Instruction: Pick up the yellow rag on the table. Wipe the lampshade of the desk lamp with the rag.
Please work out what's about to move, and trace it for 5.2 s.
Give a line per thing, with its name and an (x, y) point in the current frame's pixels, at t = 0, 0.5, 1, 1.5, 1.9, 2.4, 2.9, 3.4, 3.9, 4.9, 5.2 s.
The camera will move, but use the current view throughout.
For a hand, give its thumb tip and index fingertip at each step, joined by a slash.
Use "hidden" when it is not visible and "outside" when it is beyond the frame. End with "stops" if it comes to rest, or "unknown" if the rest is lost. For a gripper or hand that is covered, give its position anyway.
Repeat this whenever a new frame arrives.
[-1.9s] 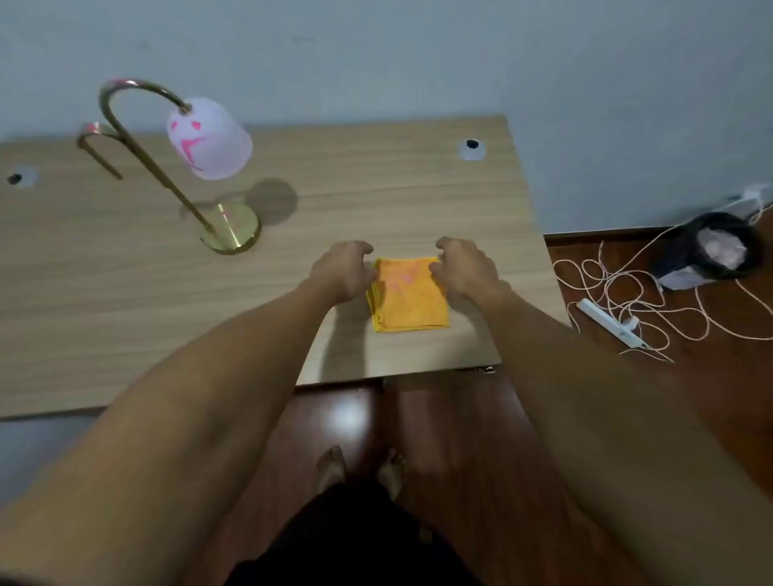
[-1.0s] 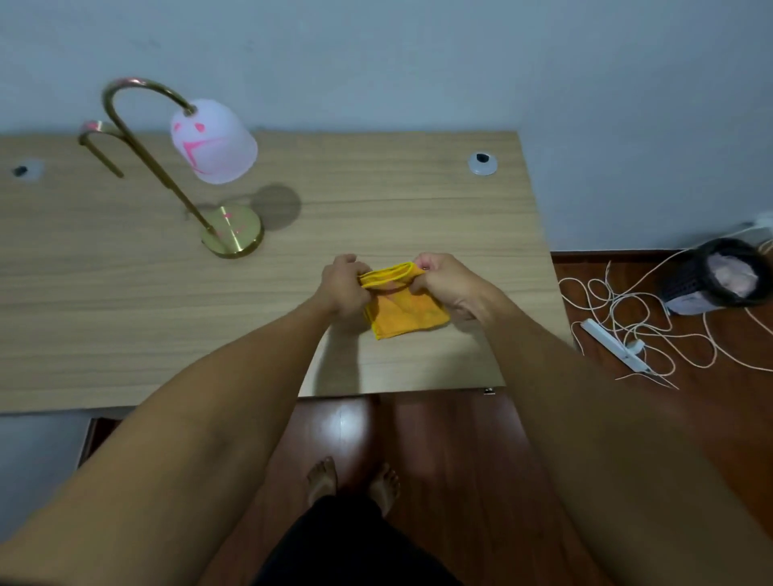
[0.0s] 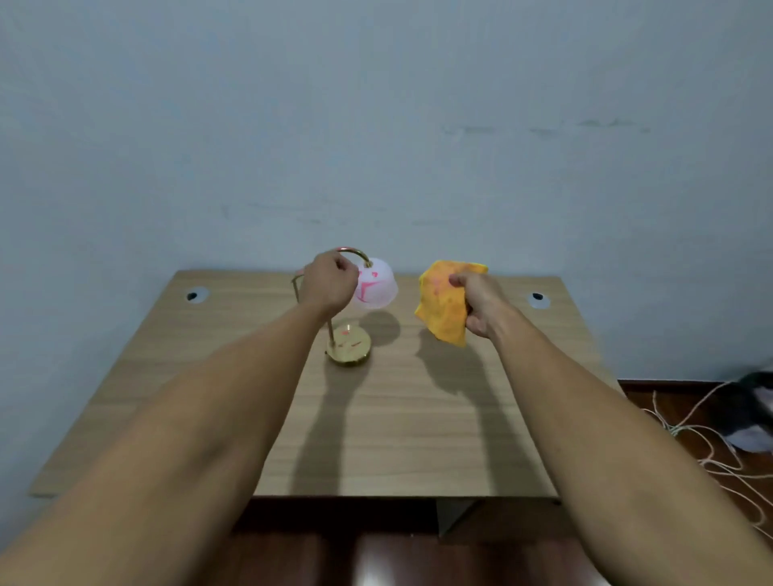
yellow rag: (446, 298) (392, 276) (363, 289) (363, 288) (360, 286) (360, 286) (370, 314) (383, 316) (350, 330) (359, 286) (358, 281)
left hand: (346, 268)/(351, 278) (324, 267)/(325, 258) (323, 265)/(324, 266) stops
right hand: (447, 283)/(446, 279) (394, 258)/(393, 261) (354, 319)/(363, 286) (360, 319)/(353, 283) (356, 306)/(352, 278) (353, 301)/(352, 277) (367, 336)/(362, 316) (412, 302)/(408, 297) (353, 337)/(353, 309) (355, 321)/(356, 283) (354, 308)/(348, 280)

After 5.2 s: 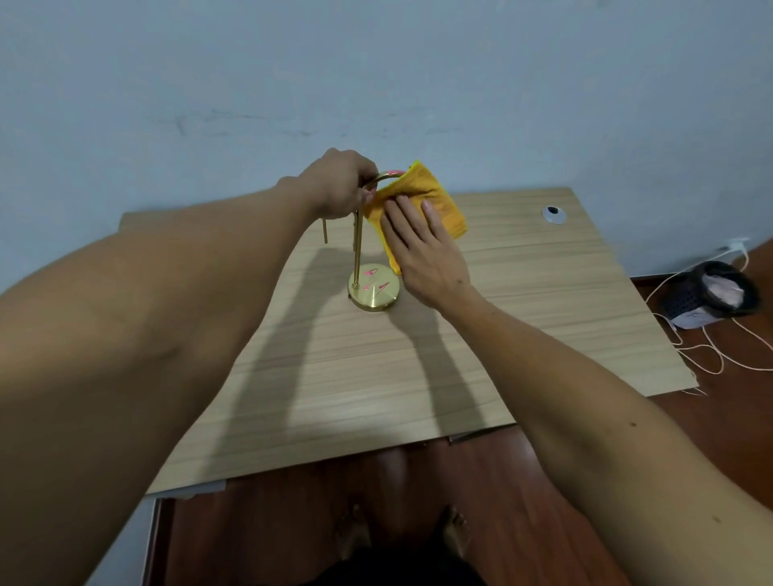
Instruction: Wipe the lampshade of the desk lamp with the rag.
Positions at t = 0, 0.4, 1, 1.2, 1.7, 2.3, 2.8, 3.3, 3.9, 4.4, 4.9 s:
yellow rag: (415, 211) (409, 215) (413, 240) (415, 271) (440, 188) (413, 214) (415, 303) (419, 210) (410, 226) (434, 279) (424, 174)
right hand: (406, 246)/(394, 212) (386, 244)/(381, 212) (409, 272)/(394, 242) (421, 299)/(408, 276) (422, 199)/(428, 177) (387, 245)/(386, 212) (423, 278)/(416, 286) (403, 254)/(415, 205) (386, 262)/(384, 234) (458, 260)/(446, 262) (429, 182)/(401, 183)

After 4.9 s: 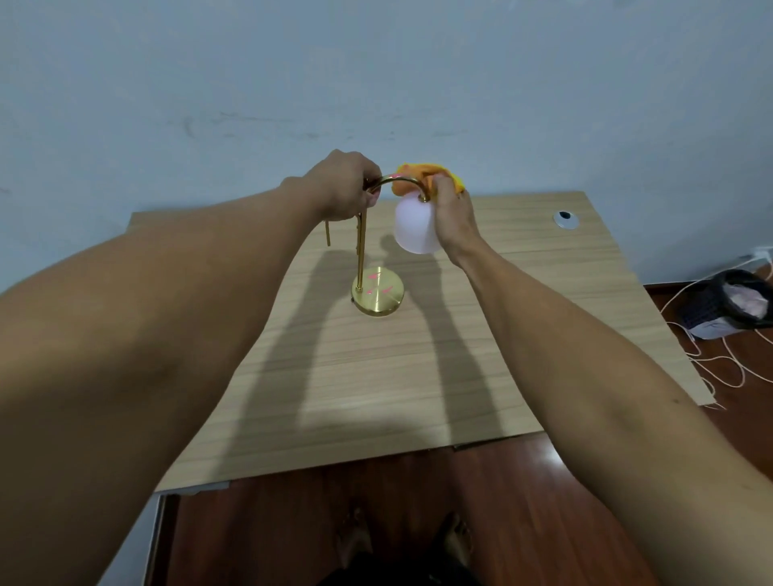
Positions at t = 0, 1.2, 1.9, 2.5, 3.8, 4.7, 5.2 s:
yellow rag: (428, 179) (454, 223) (430, 189) (453, 219) (445, 204) (455, 227) (441, 223)
right hand: (433, 187)/(404, 188) (455, 209)/(435, 211) (437, 180)/(404, 194) (453, 206)/(433, 212) (442, 203)/(437, 190) (451, 224)/(454, 214) (416, 230)/(443, 211)

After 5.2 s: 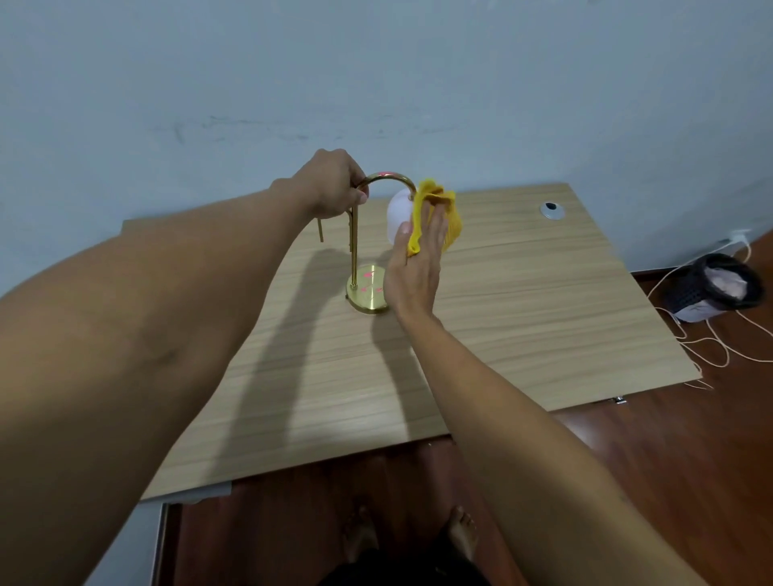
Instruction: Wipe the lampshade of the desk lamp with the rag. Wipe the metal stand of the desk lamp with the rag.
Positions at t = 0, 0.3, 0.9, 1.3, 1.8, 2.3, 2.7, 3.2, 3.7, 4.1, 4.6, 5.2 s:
yellow rag: (434, 215) (432, 226) (445, 254) (437, 219) (414, 187) (403, 194) (407, 190) (385, 194) (387, 199) (371, 212) (402, 224) (359, 215)
left hand: (360, 196)/(363, 199) (359, 196)/(364, 200) (359, 195)/(363, 198) (360, 197)/(363, 199) (359, 204)/(361, 197) (360, 207)/(356, 205) (344, 233)/(326, 205) (321, 241)/(320, 238) stops
right hand: (410, 223)/(434, 203) (407, 228)/(435, 217) (466, 222)/(447, 221) (446, 190)/(422, 206) (385, 177)/(397, 148) (362, 194)/(375, 159) (384, 193)/(403, 163) (349, 225)/(352, 184) (353, 224)/(371, 188) (340, 240)/(346, 199) (444, 200)/(414, 208) (354, 225)/(357, 197)

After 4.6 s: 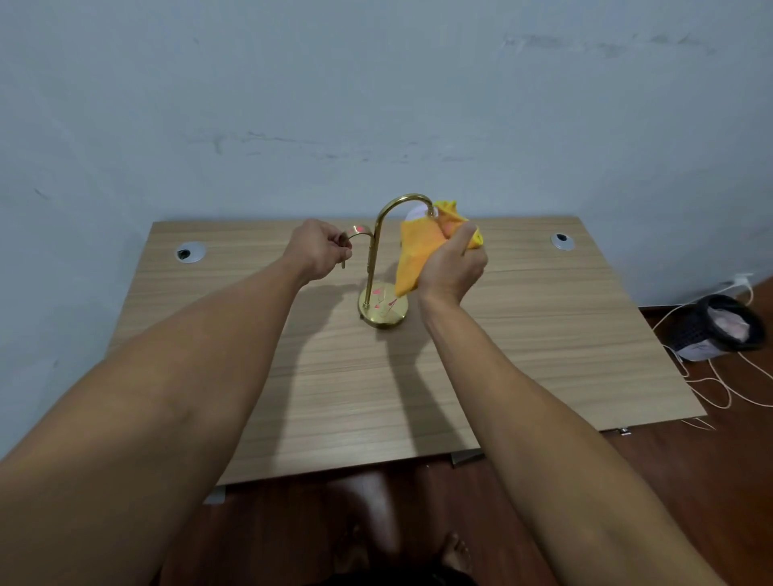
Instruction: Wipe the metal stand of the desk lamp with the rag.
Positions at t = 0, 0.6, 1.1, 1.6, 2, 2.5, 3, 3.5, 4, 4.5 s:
yellow rag: (429, 244) (389, 233) (399, 218) (387, 242) (400, 227) (404, 202) (368, 240) (371, 240) stops
left hand: (347, 256)/(348, 254) (345, 252)/(348, 253) (346, 250)/(347, 252) (344, 251)/(345, 251) (351, 253)/(351, 254) (356, 266)/(354, 266) (342, 272)/(352, 266) (348, 273)/(353, 268) stops
right hand: (471, 225)/(441, 230) (384, 242)/(388, 217) (426, 208)/(413, 203) (387, 226)/(367, 218) (418, 212)/(411, 209) (392, 210)/(391, 198) (366, 273)/(348, 236) (382, 272)/(354, 248) (393, 272)/(365, 250) (385, 265)/(360, 234)

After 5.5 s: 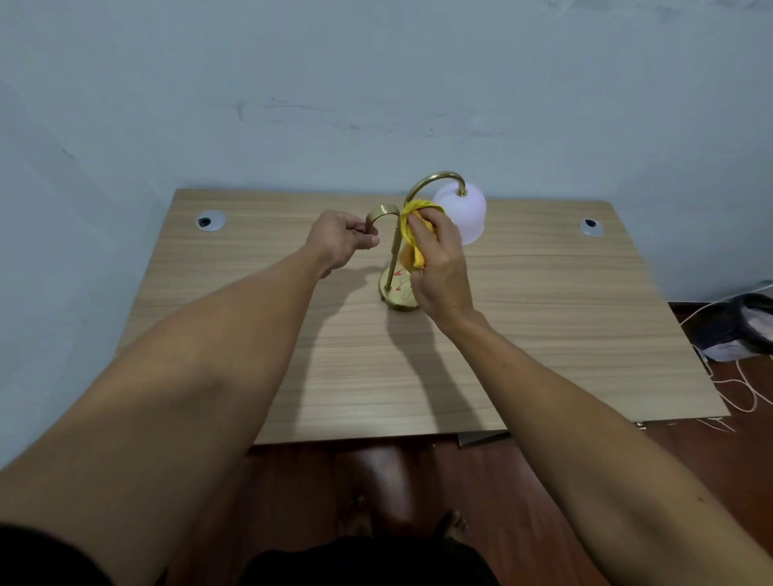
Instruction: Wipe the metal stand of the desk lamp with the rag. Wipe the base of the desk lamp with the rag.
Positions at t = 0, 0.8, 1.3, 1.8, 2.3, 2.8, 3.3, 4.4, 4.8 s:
yellow rag: (417, 232) (440, 292) (451, 283) (415, 275) (422, 280) (421, 280) (421, 286) (423, 290) (410, 266)
left hand: (377, 245)/(374, 238) (376, 245)/(374, 238) (392, 277)/(376, 271) (394, 277)/(393, 275) (392, 277)/(391, 275) (391, 278)/(391, 278) (393, 277)/(392, 277) (393, 280)/(392, 278) (397, 269)/(391, 273)
right hand: (428, 252)/(416, 220) (452, 279)/(438, 258) (458, 256)/(451, 261) (416, 292)/(399, 275) (427, 296)/(408, 288) (417, 293)/(402, 281) (413, 305)/(396, 295) (428, 309)/(409, 304) (435, 277)/(418, 274)

